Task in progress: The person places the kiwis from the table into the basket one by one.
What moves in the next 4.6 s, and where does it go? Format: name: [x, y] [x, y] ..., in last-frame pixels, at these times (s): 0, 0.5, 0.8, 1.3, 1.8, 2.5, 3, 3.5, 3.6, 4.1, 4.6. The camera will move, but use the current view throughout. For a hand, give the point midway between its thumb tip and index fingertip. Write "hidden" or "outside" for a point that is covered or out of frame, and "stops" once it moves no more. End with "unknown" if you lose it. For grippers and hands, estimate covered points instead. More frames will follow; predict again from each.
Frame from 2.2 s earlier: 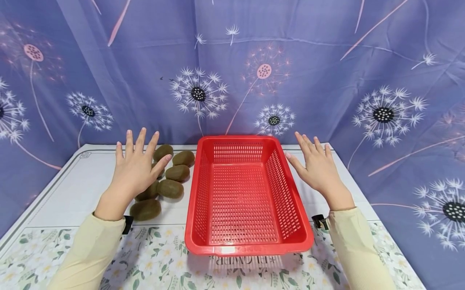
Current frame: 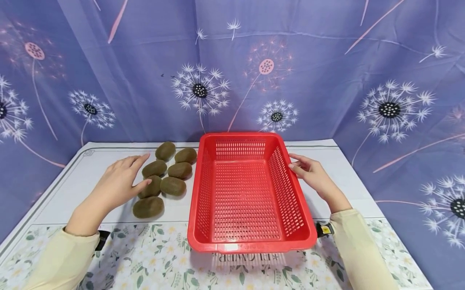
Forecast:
brown kiwi: [148, 208] [148, 208] [148, 208] [150, 206] [151, 207] [151, 209] [152, 207] [155, 193] [157, 190] [169, 174] [190, 163]
left hand: [152, 168] [151, 185] [152, 194] [153, 204] [155, 208] [155, 211] [156, 207] [160, 193] [162, 191] [173, 174] [195, 162]

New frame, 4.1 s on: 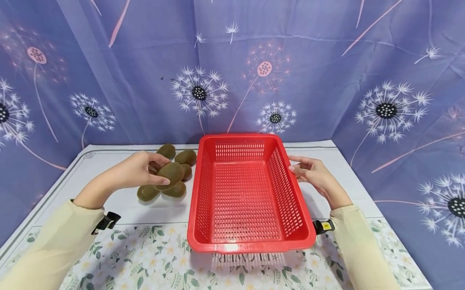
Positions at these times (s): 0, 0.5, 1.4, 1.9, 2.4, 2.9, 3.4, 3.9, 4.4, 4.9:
brown kiwi: [169, 175] [190, 164] [247, 172] [268, 194] [271, 217] [270, 225] stops
left hand: [173, 175] [194, 163] [253, 173] [270, 194] [278, 214] [278, 223] [277, 222] [264, 200] [229, 157] [185, 161]

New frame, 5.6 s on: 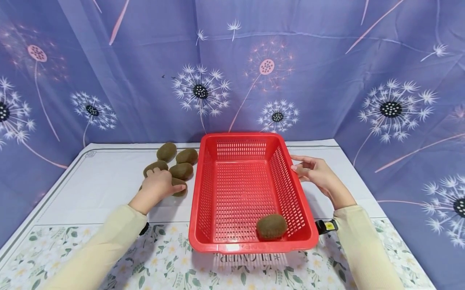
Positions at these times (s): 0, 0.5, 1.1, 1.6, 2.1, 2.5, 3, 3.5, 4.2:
brown kiwi: [177, 186] [178, 187] [178, 186] [177, 180] [180, 164] [191, 150] [223, 135] [254, 135] [265, 158]
left hand: [179, 189] [181, 191] [180, 189] [177, 180] [181, 164] [193, 150] [225, 136] [256, 135] [267, 155]

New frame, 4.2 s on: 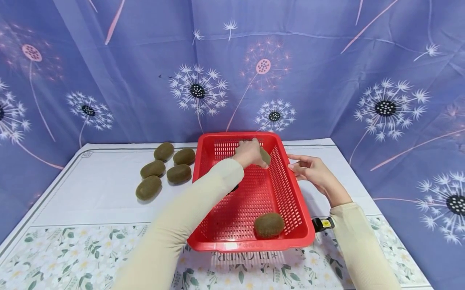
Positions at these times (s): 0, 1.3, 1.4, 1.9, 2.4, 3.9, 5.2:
brown kiwi: [262, 157] [259, 170] stops
brown kiwi: [179, 174] [179, 174] [179, 174] [179, 174] [179, 174] [180, 172] [185, 141]
left hand: [264, 155] [260, 160] [259, 157] [237, 137] [197, 138] [180, 177] [186, 146]

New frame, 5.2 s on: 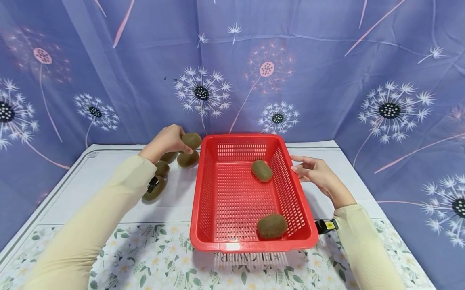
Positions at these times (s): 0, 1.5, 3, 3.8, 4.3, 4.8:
brown kiwi: [189, 142] [240, 146] [236, 165] stops
left hand: [190, 147] [242, 148] [240, 165] [228, 140] [187, 137] [159, 161]

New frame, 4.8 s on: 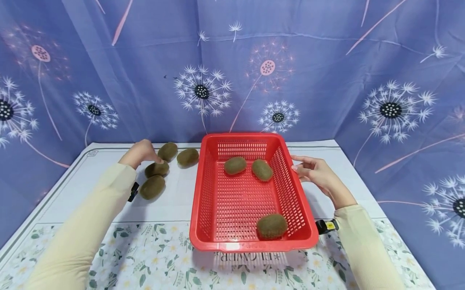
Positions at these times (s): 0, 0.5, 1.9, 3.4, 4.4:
brown kiwi: [157, 169] [158, 169] [159, 156] [251, 142] [263, 188]
left hand: [159, 160] [160, 171] [160, 159] [252, 146] [268, 187]

